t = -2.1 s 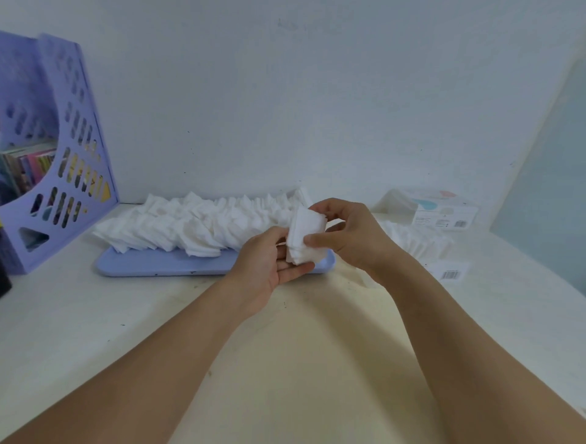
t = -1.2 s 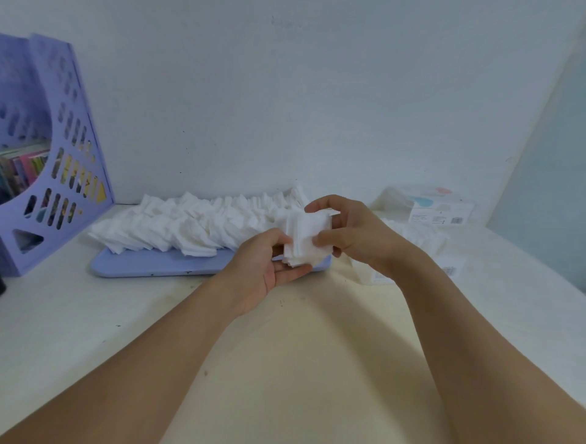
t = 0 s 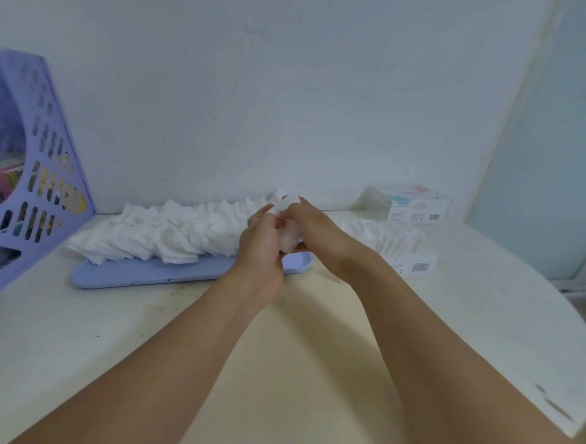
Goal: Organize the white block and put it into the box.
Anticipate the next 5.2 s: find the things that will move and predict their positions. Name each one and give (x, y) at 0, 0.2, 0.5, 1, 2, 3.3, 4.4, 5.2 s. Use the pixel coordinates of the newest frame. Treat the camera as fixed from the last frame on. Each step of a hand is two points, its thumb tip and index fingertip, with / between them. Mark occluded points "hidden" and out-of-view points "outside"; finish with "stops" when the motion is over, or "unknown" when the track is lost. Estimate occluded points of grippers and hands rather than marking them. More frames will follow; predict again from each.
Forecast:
stack of white cotton pads: (288, 226) (320, 213) (414, 226) (407, 239) hidden hidden hidden hidden
stack of white cotton pads: hidden hidden hidden hidden hidden (262, 217) (264, 225) (260, 230)
left hand: (284, 220)/(285, 209) (307, 215)/(307, 183) (379, 268)/(365, 250) (356, 263)/(340, 269) (356, 261)/(341, 264) (239, 238)/(234, 233) (250, 215)/(262, 222) (261, 229)/(259, 224)
right hand: (281, 214)/(274, 224) (314, 207)/(309, 207) (407, 220)/(410, 220) (393, 247)/(400, 241) (396, 255)/(416, 240) (278, 214)/(293, 228) (267, 228)/(265, 235) (264, 223)/(273, 231)

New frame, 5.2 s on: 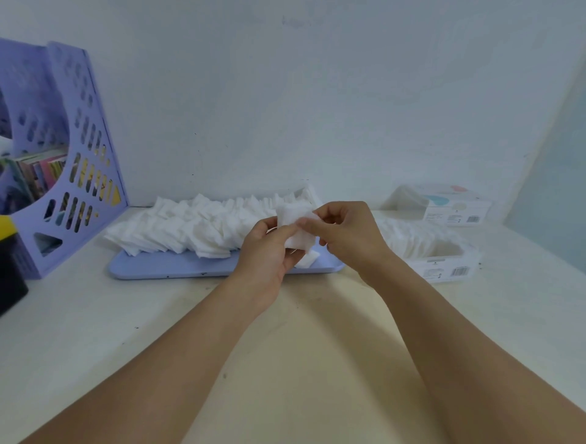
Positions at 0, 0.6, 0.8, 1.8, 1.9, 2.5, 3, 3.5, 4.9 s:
stack of white cotton pads: (296, 226) (300, 229) (302, 229) (306, 230) (308, 230) (304, 231) (285, 217) (267, 233) (315, 246)
single white cotton pad: (309, 259) (309, 259) (309, 259) (309, 259) (309, 259) (309, 259) (309, 259) (292, 255) (319, 241)
left hand: (297, 225)/(293, 220) (300, 229)/(307, 226) (297, 224)/(308, 223) (302, 221)/(317, 215) (303, 224)/(317, 218) (306, 234)/(312, 220) (285, 224)/(288, 217) (256, 223)/(255, 220) (303, 238)/(315, 235)
right hand: (301, 219)/(310, 228) (314, 217)/(314, 223) (318, 214)/(317, 221) (310, 209)/(307, 213) (313, 210)/(311, 212) (309, 211)/(310, 211) (315, 186)/(311, 190) (294, 262)/(317, 260) (321, 223)/(313, 222)

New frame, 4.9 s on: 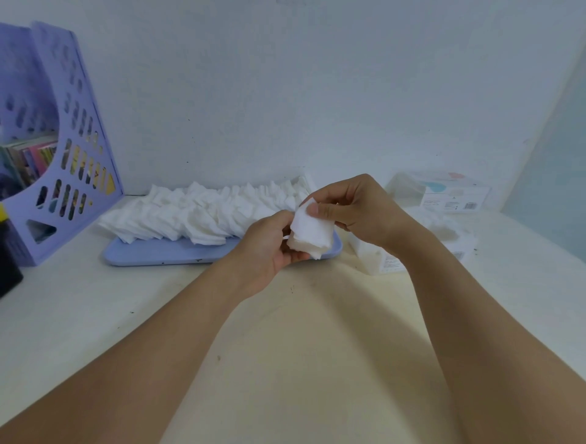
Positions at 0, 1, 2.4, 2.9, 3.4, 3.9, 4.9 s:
stack of white cotton pads: (309, 232) (316, 222) (293, 207) (298, 232) (317, 214) (422, 196) hidden
left hand: (297, 224)/(310, 221) (305, 218)/(315, 220) (282, 204)/(295, 206) (296, 217)/(318, 216) (312, 185)/(319, 192) (399, 216)/(381, 193) (390, 252)/(375, 232)
right hand: (316, 208)/(308, 208) (313, 199)/(311, 197) (304, 207)/(314, 202) (279, 188)/(296, 181) (288, 191)/(305, 172) (418, 189)/(448, 201) (409, 237)/(434, 218)

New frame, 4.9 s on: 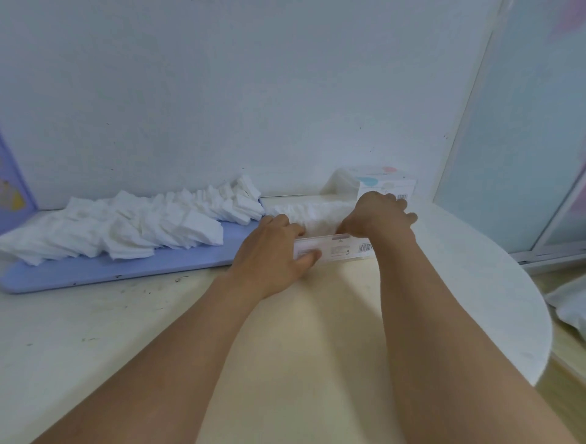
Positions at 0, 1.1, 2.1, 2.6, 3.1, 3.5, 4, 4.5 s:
stack of white cotton pads: (201, 229) (201, 229) (201, 229) (197, 229) (215, 207) (219, 215) (226, 208) (222, 217)
left hand: (319, 248)/(308, 229) (316, 246)/(304, 224) (163, 246)/(152, 217) (161, 244)/(156, 237) (168, 237)/(154, 223) (185, 203)/(193, 202) (171, 204)/(177, 205) (186, 205)/(205, 203)
right hand: (341, 232)/(363, 211) (330, 214)/(349, 183) (167, 251)/(196, 224) (184, 240)/(199, 235) (204, 218)/(221, 225) (201, 216)/(217, 233) (226, 211)/(221, 210) (207, 226)/(203, 226)

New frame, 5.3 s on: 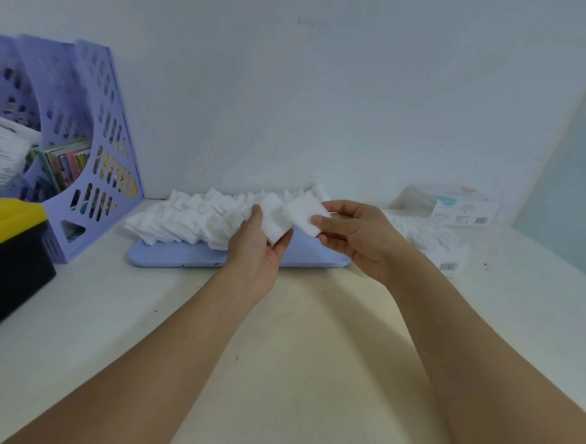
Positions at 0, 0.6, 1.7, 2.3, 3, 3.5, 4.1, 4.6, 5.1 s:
stack of white cotton pads: (292, 216) (295, 228) (304, 233) (401, 236) hidden hidden hidden hidden hidden
left hand: (262, 204)/(270, 205) (291, 214)/(301, 215) (317, 257)/(302, 221) (358, 278)/(372, 228) (375, 281)/(387, 251) (376, 279)/(388, 247) (206, 244)/(185, 208) (222, 246)/(216, 228) (234, 240)/(222, 208)
right hand: (315, 221)/(314, 213) (303, 211)/(309, 210) (300, 239)/(294, 210) (391, 227)/(417, 235) (393, 247)/(427, 219) (398, 246)/(418, 210) (224, 235)/(255, 217) (214, 210)/(247, 232) (236, 213)/(251, 219)

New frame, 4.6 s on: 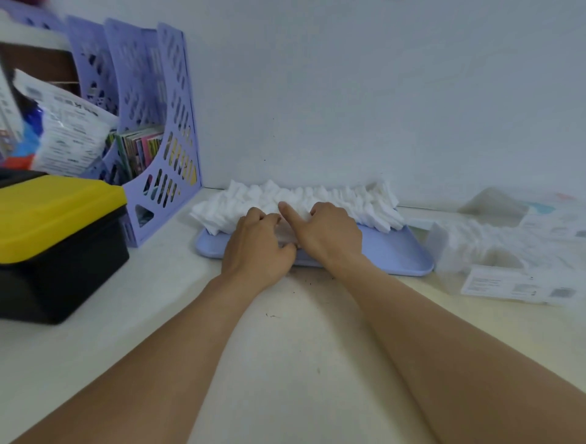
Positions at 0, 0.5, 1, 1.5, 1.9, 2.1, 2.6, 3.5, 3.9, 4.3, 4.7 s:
loose bunch of white cotton pads: (287, 229) (296, 225) (303, 223) (305, 226) (310, 225) (334, 200) (358, 234) (366, 224) (372, 243) (372, 253) (372, 255)
left hand: (287, 242)/(279, 223) (300, 237)/(289, 202) (323, 235)/(302, 199) (290, 229)/(299, 204) (297, 226)/(299, 208) (289, 223)/(291, 201) (365, 235)/(370, 218) (357, 241)/(366, 233) (368, 270)/(388, 266) (369, 276)/(390, 277) (374, 270)/(400, 280)
right hand: (282, 203)/(312, 228) (302, 208)/(318, 215) (310, 206)/(321, 220) (318, 214)/(325, 221) (318, 215)/(329, 215) (340, 186)/(344, 190) (395, 231)/(375, 223) (414, 221)/(399, 215) (418, 243)/(404, 233) (415, 256)/(397, 250) (412, 259)/(390, 250)

